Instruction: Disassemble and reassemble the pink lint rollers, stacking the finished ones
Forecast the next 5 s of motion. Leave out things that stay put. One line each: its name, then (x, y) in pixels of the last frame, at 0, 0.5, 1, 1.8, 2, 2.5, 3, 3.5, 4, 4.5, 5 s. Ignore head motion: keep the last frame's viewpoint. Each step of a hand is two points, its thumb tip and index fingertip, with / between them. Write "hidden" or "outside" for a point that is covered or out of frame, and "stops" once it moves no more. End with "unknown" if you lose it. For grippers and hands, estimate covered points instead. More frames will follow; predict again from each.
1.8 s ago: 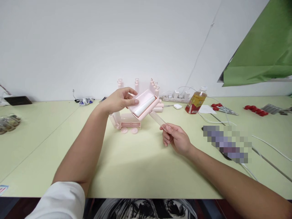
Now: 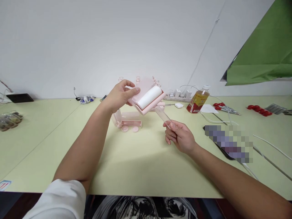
pink lint roller: (152, 101) (153, 101) (154, 104) (149, 110) (149, 108) (157, 101) (142, 99) (140, 100) stops
translucent pink roller cover: (143, 88) (144, 87) (149, 91) (141, 102) (145, 103) (152, 97) hidden hidden hidden hidden hidden
white adhesive roll: (118, 115) (118, 115) (118, 115) (118, 115) (118, 115) (118, 115) (118, 115) (118, 115) (119, 114) (119, 114) (133, 98)
left hand: (140, 89)/(135, 89) (142, 89)/(138, 89) (147, 98)/(145, 89) (136, 111)/(146, 88) (138, 114)/(150, 91) (155, 119)/(166, 114) (143, 92)/(142, 90) (139, 97)/(138, 92) (138, 95)/(133, 87) (123, 112)/(117, 106) (129, 96)/(126, 93)
right hand: (170, 122)/(165, 127) (171, 124)/(166, 128) (170, 126)/(164, 129) (164, 132)/(161, 129) (165, 132)/(162, 130) (168, 121)/(164, 125) (164, 129)/(160, 123) (158, 133)/(154, 128) (158, 133)/(153, 129) (155, 135)/(151, 132) (155, 134)/(152, 130)

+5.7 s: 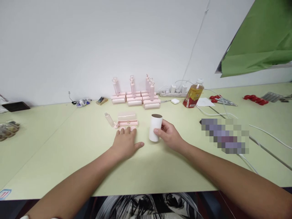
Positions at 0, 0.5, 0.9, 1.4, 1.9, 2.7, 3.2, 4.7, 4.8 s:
white adhesive roll: (155, 128) (153, 129) (151, 133) (150, 136) (150, 138) (151, 136) (152, 135) (151, 128) (152, 127)
round pink end cap: (136, 132) (139, 134) (140, 128) (136, 125) (143, 128) (147, 124) (144, 124) hidden hidden
left hand: (143, 143)/(135, 133) (139, 135)/(137, 136) (141, 130)/(142, 121) (137, 124)/(136, 123) (142, 131)/(143, 127) (145, 137)/(140, 115) (148, 141)/(147, 121) (137, 130)/(131, 133) (136, 125)/(133, 128)
right hand: (153, 130)/(153, 125) (151, 131)/(152, 128) (150, 135)/(151, 131) (149, 141)/(149, 135) (148, 143)/(149, 139) (150, 138)/(147, 134) (149, 137)/(147, 132) (155, 127)/(157, 124) (156, 127)/(158, 124)

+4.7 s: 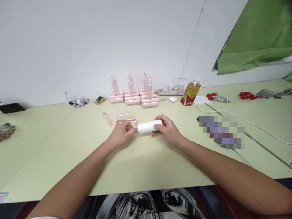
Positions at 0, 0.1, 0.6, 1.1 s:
left hand: (136, 129)/(130, 132) (135, 124)/(132, 127) (135, 123)/(134, 120) (136, 125)/(137, 120)
right hand: (154, 126)/(155, 122) (154, 125)/(156, 122) (154, 128)/(149, 122) (153, 131)/(146, 123)

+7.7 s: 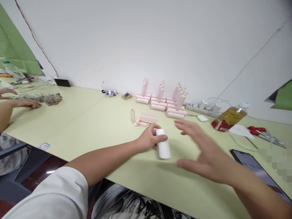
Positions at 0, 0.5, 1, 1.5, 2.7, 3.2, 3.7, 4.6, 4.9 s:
white adhesive roll: (163, 144) (170, 142) (175, 134) (171, 138) (170, 144) (173, 148) (174, 150) (172, 146) (172, 150)
pink roller frame: (145, 124) (145, 124) (152, 130) (153, 135) (163, 145) (168, 154) (169, 155) (168, 155) (168, 159)
left hand: (169, 137)/(161, 129) (161, 129)/(161, 132) (150, 132)/(148, 129) (157, 127)/(159, 127) (166, 137)/(165, 131) (161, 144)/(168, 141) (160, 146)/(166, 144) (164, 150)/(167, 138) (168, 156)/(168, 138)
right hand: (172, 167)/(169, 129) (166, 151)/(167, 133) (184, 132)/(174, 129) (183, 130)/(163, 136) (165, 144)/(164, 132) (170, 155)/(162, 135) (172, 159)/(162, 140) (169, 157)/(165, 131) (168, 158)/(162, 133)

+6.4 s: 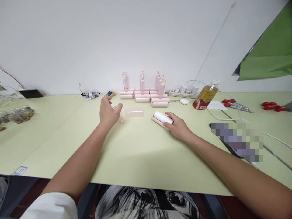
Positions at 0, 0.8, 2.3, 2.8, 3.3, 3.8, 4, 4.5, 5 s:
pink roller frame: (160, 122) (157, 120) (160, 121) (160, 121) (160, 121) (160, 121) (158, 120) (157, 118) (157, 117)
clear pink roller handle: (117, 113) (131, 119) (140, 125) (140, 127) (140, 128) (138, 126) (138, 125) (150, 126) (149, 125)
small pink loop cap: (122, 120) (140, 126) (155, 131) (155, 132) (155, 134) (153, 136) (146, 135) hidden hidden
left hand: (121, 105)/(112, 100) (141, 122)/(135, 121) (146, 121)/(143, 130) (149, 124)/(140, 132) (149, 126)/(142, 135) (148, 126)/(143, 133) (144, 122)/(140, 123) (152, 128)/(148, 128) (151, 125)/(150, 127)
right hand: (164, 123)/(165, 113) (160, 126)/(158, 117) (152, 134)/(157, 136) (153, 134)/(157, 138) (154, 136)/(157, 140) (152, 130)/(154, 143) (159, 122)/(160, 122) (160, 122)/(159, 113) (161, 122)/(160, 112)

